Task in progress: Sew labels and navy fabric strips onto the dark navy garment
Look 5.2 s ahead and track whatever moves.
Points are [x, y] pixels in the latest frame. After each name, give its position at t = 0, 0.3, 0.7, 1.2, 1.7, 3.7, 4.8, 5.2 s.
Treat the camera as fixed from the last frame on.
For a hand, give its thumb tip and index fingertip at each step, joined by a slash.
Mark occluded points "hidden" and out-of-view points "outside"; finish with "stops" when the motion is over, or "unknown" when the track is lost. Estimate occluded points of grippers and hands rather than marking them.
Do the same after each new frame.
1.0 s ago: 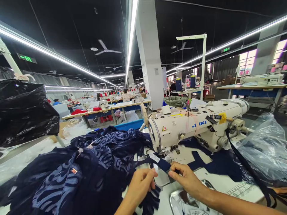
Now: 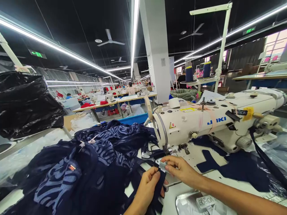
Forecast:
right hand: [164, 167]/[160, 165] [164, 168]/[160, 166] [166, 169]/[160, 167] [166, 171]/[159, 168] [165, 173]/[160, 173] [165, 174]/[168, 172] [168, 171]/[167, 173] [166, 172]/[163, 175]

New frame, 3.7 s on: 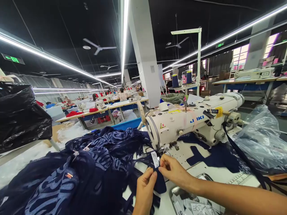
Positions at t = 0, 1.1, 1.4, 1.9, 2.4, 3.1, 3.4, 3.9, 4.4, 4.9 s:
navy fabric strip with white label: [158, 174] [156, 175] [156, 176] [155, 176] [155, 179] [153, 173] [143, 171] [150, 176] [155, 175] [157, 175]
dark navy garment: hidden [126, 179] [126, 181] [126, 181] [125, 181] [125, 183] [122, 183] [121, 183] [125, 181] [123, 180]
right hand: [160, 171]/[163, 169] [163, 168]/[161, 169] [161, 169]/[158, 172] [160, 176]/[161, 179] [160, 174]/[158, 180] [153, 175]/[160, 180] unknown

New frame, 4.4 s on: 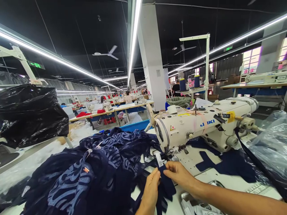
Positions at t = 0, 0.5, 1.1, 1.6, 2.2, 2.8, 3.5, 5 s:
navy fabric strip with white label: [165, 176] [167, 176] [170, 175] [167, 177] [177, 173] [180, 170] [180, 168] [173, 160]
dark navy garment: [135, 179] [134, 178] [134, 178] [134, 183] [134, 177] [141, 174] [142, 172] [143, 170]
left hand: [160, 169]/[163, 170] [158, 172]/[161, 175] [157, 170]/[159, 175] [161, 176]/[165, 177] [155, 166]/[158, 160] [171, 173]/[172, 174] [173, 172]/[172, 175] [168, 166]/[172, 166]
right hand: [165, 171]/[170, 172] [166, 174]/[171, 176] [168, 173]/[173, 174] [168, 180]/[170, 184] [178, 173]/[180, 173] [181, 172]/[179, 175] [181, 169]/[179, 173] [181, 166]/[174, 168]

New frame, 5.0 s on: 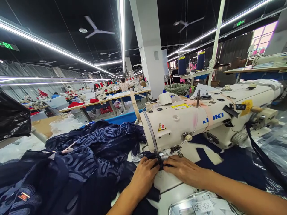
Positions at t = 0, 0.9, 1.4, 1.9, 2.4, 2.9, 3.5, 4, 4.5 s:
navy fabric strip with white label: [162, 164] [162, 161] [162, 161] [163, 161] [150, 155] [150, 155] [150, 155] [150, 155] hidden
dark navy garment: [126, 176] [125, 174] [123, 173] [124, 175] [117, 178] [106, 197] [117, 185] [132, 183] [136, 181]
left hand: [156, 169]/[161, 168] [155, 166]/[160, 165] [154, 161]/[158, 161] [151, 160]/[153, 163] [135, 159]/[141, 156] [133, 185]/[136, 192] [142, 180]/[146, 182] [164, 172]/[164, 178] [165, 179]/[161, 171]
right hand: [172, 170]/[163, 171] [171, 168]/[163, 167] [170, 167]/[161, 161] [170, 162]/[164, 158] [170, 162]/[165, 157] [172, 163]/[166, 161] [180, 167]/[176, 168] [205, 199]/[206, 201] [217, 208]/[213, 205]

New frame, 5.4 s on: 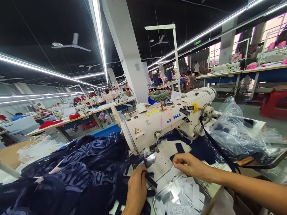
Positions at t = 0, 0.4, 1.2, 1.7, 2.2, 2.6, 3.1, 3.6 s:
dark navy garment: [120, 185] [108, 194] [110, 196] [112, 189] [117, 171] [124, 171] [122, 175] [122, 175]
white care label: [173, 172] [157, 179] [141, 172] [145, 168] hidden hidden hidden hidden
left hand: [143, 172]/[147, 172] [141, 173]/[141, 177] [145, 177]/[144, 181] [144, 176]/[144, 180] [138, 167]/[141, 168] [144, 169]/[149, 174] [143, 171]/[147, 176] [143, 171]/[147, 175]
right hand: [173, 166]/[176, 169] [157, 172]/[157, 170] [145, 173]/[146, 174] [143, 174]/[145, 175] [181, 147]/[178, 148] [184, 151]/[181, 154] [182, 154]/[181, 153] [182, 154]/[178, 151]

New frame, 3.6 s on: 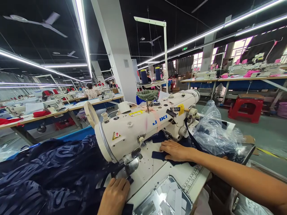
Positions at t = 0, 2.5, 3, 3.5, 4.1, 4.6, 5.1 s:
dark navy garment: [94, 192] [94, 189] [89, 207] [90, 212] outside [87, 214] [87, 214]
navy fabric strip: [159, 155] [152, 139] [144, 166] [143, 167] [130, 174] [129, 176] [130, 177]
left hand: [122, 183]/[128, 188] [119, 185]/[126, 190] [121, 186]/[126, 194] [124, 185]/[127, 195] [122, 188]/[127, 191] [125, 188]/[128, 193] [125, 187]/[128, 193]
right hand: [166, 158]/[163, 155] [156, 143]/[155, 143] [151, 163]/[146, 161] [146, 175]/[148, 175] [136, 174]/[136, 181] [135, 175]/[134, 182] [135, 179]/[131, 186]

